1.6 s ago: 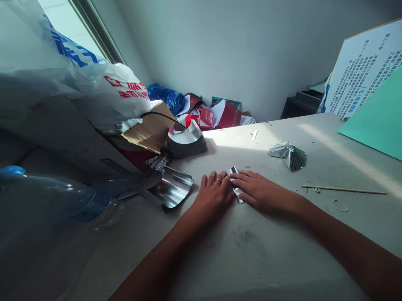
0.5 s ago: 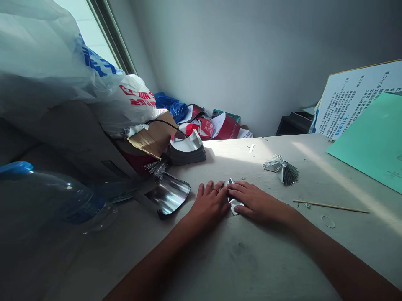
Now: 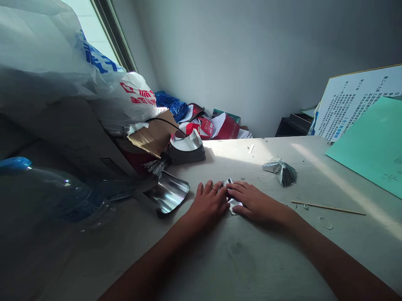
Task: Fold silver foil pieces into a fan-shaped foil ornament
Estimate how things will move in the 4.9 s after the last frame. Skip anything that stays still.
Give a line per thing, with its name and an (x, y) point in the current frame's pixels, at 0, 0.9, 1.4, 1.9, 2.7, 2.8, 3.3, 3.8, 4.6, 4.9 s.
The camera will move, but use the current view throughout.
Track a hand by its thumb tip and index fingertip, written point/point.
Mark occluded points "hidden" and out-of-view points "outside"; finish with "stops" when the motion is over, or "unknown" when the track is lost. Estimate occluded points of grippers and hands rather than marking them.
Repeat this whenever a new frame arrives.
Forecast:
left hand: (227, 204)/(227, 191) (228, 204)/(228, 191) (228, 204)/(228, 192) (232, 208)/(228, 197) (232, 209)/(229, 197) (232, 209)/(229, 199) (232, 209)/(229, 199) (233, 210)/(230, 197) (237, 213)/(232, 193) (237, 212)/(232, 190)
right hand: (232, 210)/(224, 193) (235, 214)/(225, 195) (234, 214)/(226, 195) (234, 214)/(226, 196) (237, 197)/(234, 200) (237, 197)/(235, 201) (238, 202)/(234, 202) stops

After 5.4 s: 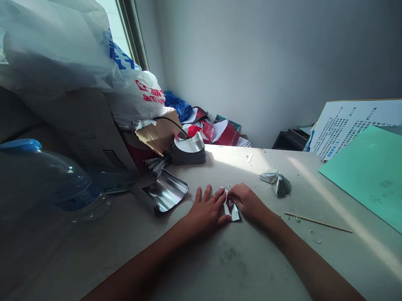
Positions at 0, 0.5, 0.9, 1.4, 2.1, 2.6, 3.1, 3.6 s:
right hand: (233, 197)/(230, 200) (234, 201)/(226, 192) (236, 208)/(227, 187) (239, 222)/(228, 186) (233, 211)/(233, 199) (234, 213)/(243, 212) (244, 202)/(245, 200) (240, 203)/(241, 200)

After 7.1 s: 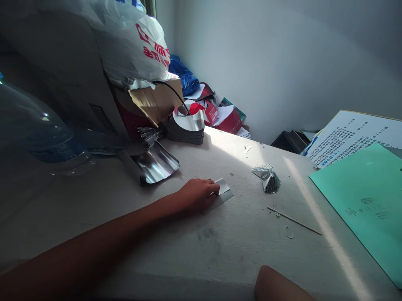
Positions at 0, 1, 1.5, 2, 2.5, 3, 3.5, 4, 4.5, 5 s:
left hand: (215, 195)/(215, 197) (215, 196)/(215, 198) (213, 196)/(214, 199) (211, 199)/(215, 200) (212, 199)/(216, 198) (206, 190)/(209, 190) (206, 190)/(206, 190) (208, 189)/(207, 187) (209, 189)/(209, 192) (207, 189)/(209, 186)

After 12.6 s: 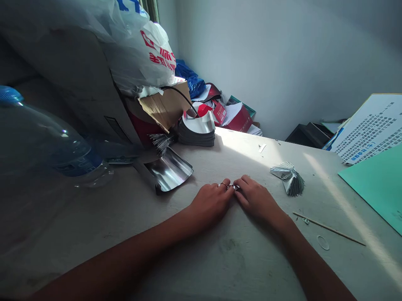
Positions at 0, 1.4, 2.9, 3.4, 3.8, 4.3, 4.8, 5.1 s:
small silver foil piece: (233, 192) (233, 191) (227, 194) (227, 192) (228, 194) (230, 199) (225, 195) (225, 197)
left hand: (225, 197)/(230, 194) (223, 196)/(227, 193) (220, 196)/(222, 197) (217, 201)/(225, 201) (218, 203)/(229, 196) (225, 201)/(230, 196) (221, 196)/(223, 194) (224, 195)/(226, 194)
right hand: (236, 192)/(234, 190) (236, 191)/(236, 196) (233, 189)/(231, 192) (231, 186)/(230, 187) (235, 187)/(234, 188) (238, 180)/(242, 182) (228, 208)/(229, 200) (227, 214)/(226, 200)

